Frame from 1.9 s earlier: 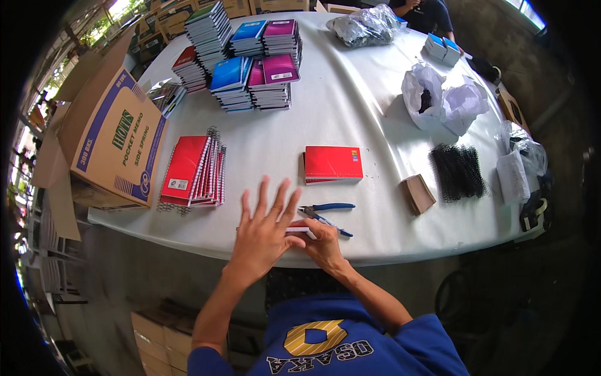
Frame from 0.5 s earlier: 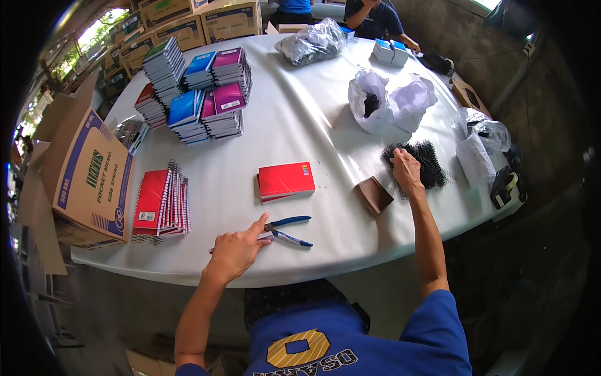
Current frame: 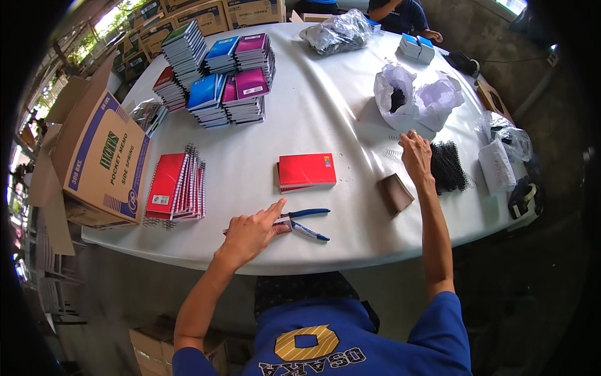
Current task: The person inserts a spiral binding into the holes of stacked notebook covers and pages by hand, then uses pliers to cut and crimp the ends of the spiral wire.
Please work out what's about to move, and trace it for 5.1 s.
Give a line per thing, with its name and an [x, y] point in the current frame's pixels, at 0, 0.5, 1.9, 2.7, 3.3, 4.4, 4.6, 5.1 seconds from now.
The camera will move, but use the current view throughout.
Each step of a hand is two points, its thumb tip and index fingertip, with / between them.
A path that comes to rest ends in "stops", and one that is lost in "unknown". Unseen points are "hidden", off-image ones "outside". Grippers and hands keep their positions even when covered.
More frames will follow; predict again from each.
red pocket notebook: [280, 227] [279, 224] [275, 233] [270, 228] [268, 226] [264, 224] [266, 225] [232, 205]
brown pad: [395, 194] [395, 194] [391, 193] [288, 204] [276, 213] [254, 208] [255, 206] [362, 176]
black spiral wire: [394, 139] [317, 215] [316, 231] [317, 228] [308, 223] [277, 223] [274, 221] [238, 201]
left hand: [288, 230]/[282, 198] [286, 231]/[285, 197] [272, 245]/[281, 210] [280, 236]/[273, 185] [270, 233]/[263, 195] [260, 225]/[229, 185] [260, 225]/[226, 185] [238, 217]/[234, 198]
right hand: [404, 143]/[403, 141] [308, 217]/[296, 211] [399, 213]/[380, 184] [297, 222]/[278, 213] [295, 216]/[273, 207] [265, 213]/[256, 205] [260, 215]/[250, 206] [355, 197]/[352, 172]

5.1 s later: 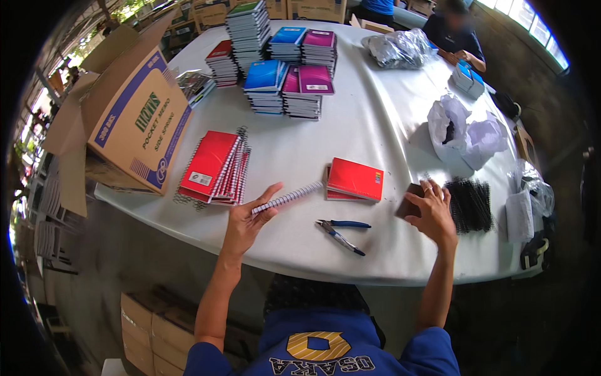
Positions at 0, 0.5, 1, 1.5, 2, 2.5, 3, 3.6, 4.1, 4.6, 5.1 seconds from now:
red pocket notebook: [282, 200] [292, 203] [291, 201] [214, 151] [194, 135] [207, 163] [208, 156] stops
red pocket notebook: [356, 178] [356, 178] [356, 178] [356, 178] [356, 178] [356, 178] [356, 178] [357, 168] [320, 232] [316, 237] [325, 236]
blue-handled pliers: [339, 231] [315, 244] [304, 238] [330, 214] [345, 214] stops
brown pad: [411, 202] [424, 206] stops
black spiral wire: [286, 197] [302, 204] [300, 202] [228, 154] [228, 160] [228, 164] [230, 158] hidden hidden hidden hidden
left hand: [283, 214]/[282, 192] [302, 228]/[293, 198] [296, 224]/[288, 195] [231, 184]/[218, 143] [171, 130]/[181, 113] [202, 149]/[202, 137] [208, 202]/[222, 168] [331, 205]/[302, 172] [316, 237]/[323, 204] [318, 240]/[323, 210] [323, 240]/[333, 211]
right hand: [398, 219]/[401, 195] [318, 258]/[311, 236] [313, 248]/[305, 232] [315, 214]/[311, 196] [219, 160]/[199, 147] [235, 149]/[238, 140] [354, 157]/[364, 153] [371, 184]/[376, 190] [341, 233]/[355, 210] [375, 215]/[378, 204] [422, 191]/[419, 184]

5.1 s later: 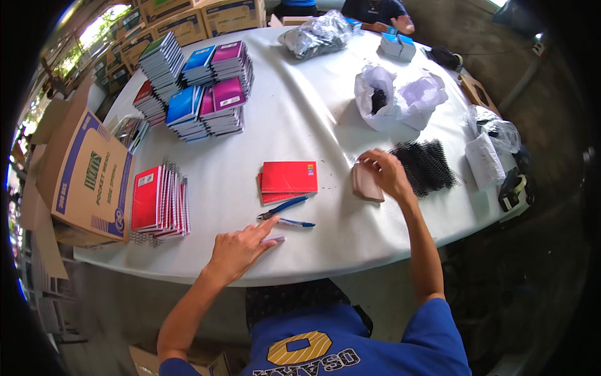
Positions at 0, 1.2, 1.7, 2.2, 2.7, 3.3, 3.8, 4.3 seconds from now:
red pocket notebook: [272, 242] [265, 251] [265, 254] [259, 245] [260, 242] [261, 239] [261, 240] [231, 212]
brown pad: [366, 183] [366, 183] [298, 227] [283, 225] [272, 220] [268, 218] [263, 218] [377, 183]
black spiral wire: [376, 162] [312, 244] [307, 250] [311, 244] [296, 244] [279, 238] [266, 237] [239, 213]
left hand: [272, 246]/[274, 215] [284, 256]/[289, 236] [274, 261]/[270, 214] [272, 252]/[261, 204] [265, 243]/[252, 196] [260, 240]/[223, 194] [254, 237]/[228, 199] [239, 229]/[225, 206]
right hand: [365, 169]/[360, 163] [331, 231]/[321, 214] [314, 231]/[293, 215] [290, 241]/[273, 227] [287, 228]/[265, 217] [277, 227]/[267, 216] [272, 226]/[260, 210] [292, 228]/[286, 202]

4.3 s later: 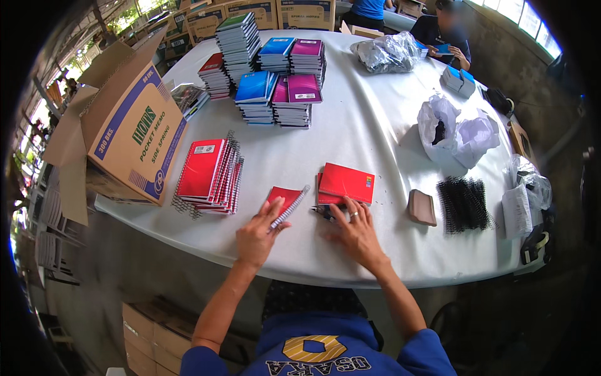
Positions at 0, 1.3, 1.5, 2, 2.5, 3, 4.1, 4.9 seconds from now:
red pocket notebook: [284, 204] [199, 162] stops
red pocket notebook: [347, 181] [347, 181] [344, 179] [321, 212] [319, 234] [323, 238] [320, 238] [321, 246]
blue-handled pliers: [325, 211] [356, 220] stops
black spiral wire: [290, 207] [214, 166] hidden hidden hidden hidden hidden hidden
left hand: [286, 222]/[278, 196] [221, 211]/[208, 160] [254, 207]/[247, 162] [311, 224]/[290, 180] [311, 239]/[322, 210] [319, 241]/[326, 218] [315, 239]/[329, 211] [329, 256]/[341, 228]
right hand: [335, 232]/[336, 206] [339, 212]/[334, 199] [352, 176]/[352, 161] [317, 223]/[321, 207] [315, 251]/[329, 211] [442, 188]/[446, 184] [345, 241]/[341, 232] [419, 226]/[417, 203]

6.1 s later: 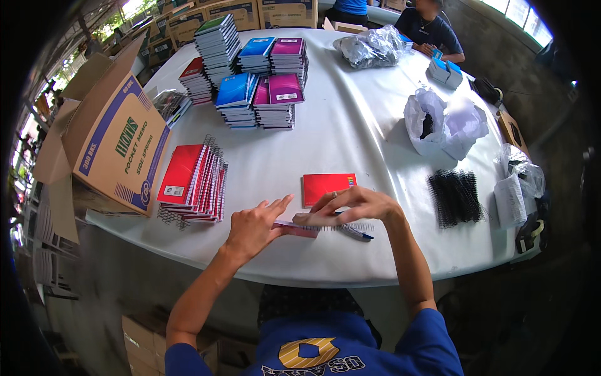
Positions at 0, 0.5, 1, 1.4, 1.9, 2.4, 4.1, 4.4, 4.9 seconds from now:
red pocket notebook: [293, 229] [293, 221] [295, 221] [295, 220] [293, 212] [286, 203] [186, 175] [180, 172] [180, 172]
blue-handled pliers: [349, 227] [349, 227] [349, 227] [349, 227] [349, 227] [310, 241] [332, 225] stops
brown pad: [313, 219] [306, 208] [302, 199] [287, 202] [404, 188] [423, 237] stops
black spiral wire: [336, 227] [326, 224] [308, 216] [298, 214] [291, 204] [290, 203] [207, 172] hidden hidden
left hand: [292, 233]/[292, 193] [292, 222]/[272, 170] [289, 221]/[259, 175] [289, 218]/[258, 174] [281, 216]/[284, 196] [288, 226]/[279, 197] [182, 171]/[173, 147] [195, 162]/[187, 126] [304, 228]/[262, 186]
right hand: [332, 219]/[318, 212] [325, 211]/[313, 204] [317, 207]/[307, 202] [306, 208]/[299, 203] [400, 204]/[403, 185] [319, 251]/[314, 229] [327, 176]/[324, 158] [332, 191]/[338, 168] [322, 182]/[324, 168]

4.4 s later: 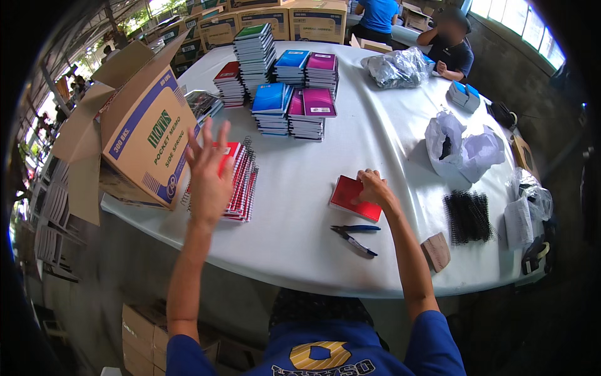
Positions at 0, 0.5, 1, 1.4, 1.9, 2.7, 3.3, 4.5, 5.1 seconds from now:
red pocket notebook: [355, 198] [354, 187] [316, 246] [334, 250] [333, 252] [330, 250] [315, 250] [335, 257] [327, 254]
brown pad: [436, 252] [436, 252] [436, 252] [436, 252] [436, 252] [436, 252] [436, 252] [398, 199] [348, 231]
black spiral wire: hidden hidden hidden hidden hidden [359, 246] [345, 248] [366, 247] [364, 248]
left hand: [230, 161]/[228, 126] [329, 235]/[293, 192] [309, 248]/[298, 203] [337, 259]/[341, 219] [335, 253]/[341, 223] [330, 250]/[341, 219] [337, 255]/[346, 228] [339, 262]/[349, 224] [338, 252]/[337, 204]
right hand: [353, 203]/[360, 182] [349, 194]/[351, 181] [320, 251]/[328, 237] [333, 257]/[337, 238] [446, 199]/[450, 197] [357, 249]/[352, 241] [351, 257]/[349, 244] [400, 220]/[400, 202] [372, 239]/[343, 231]

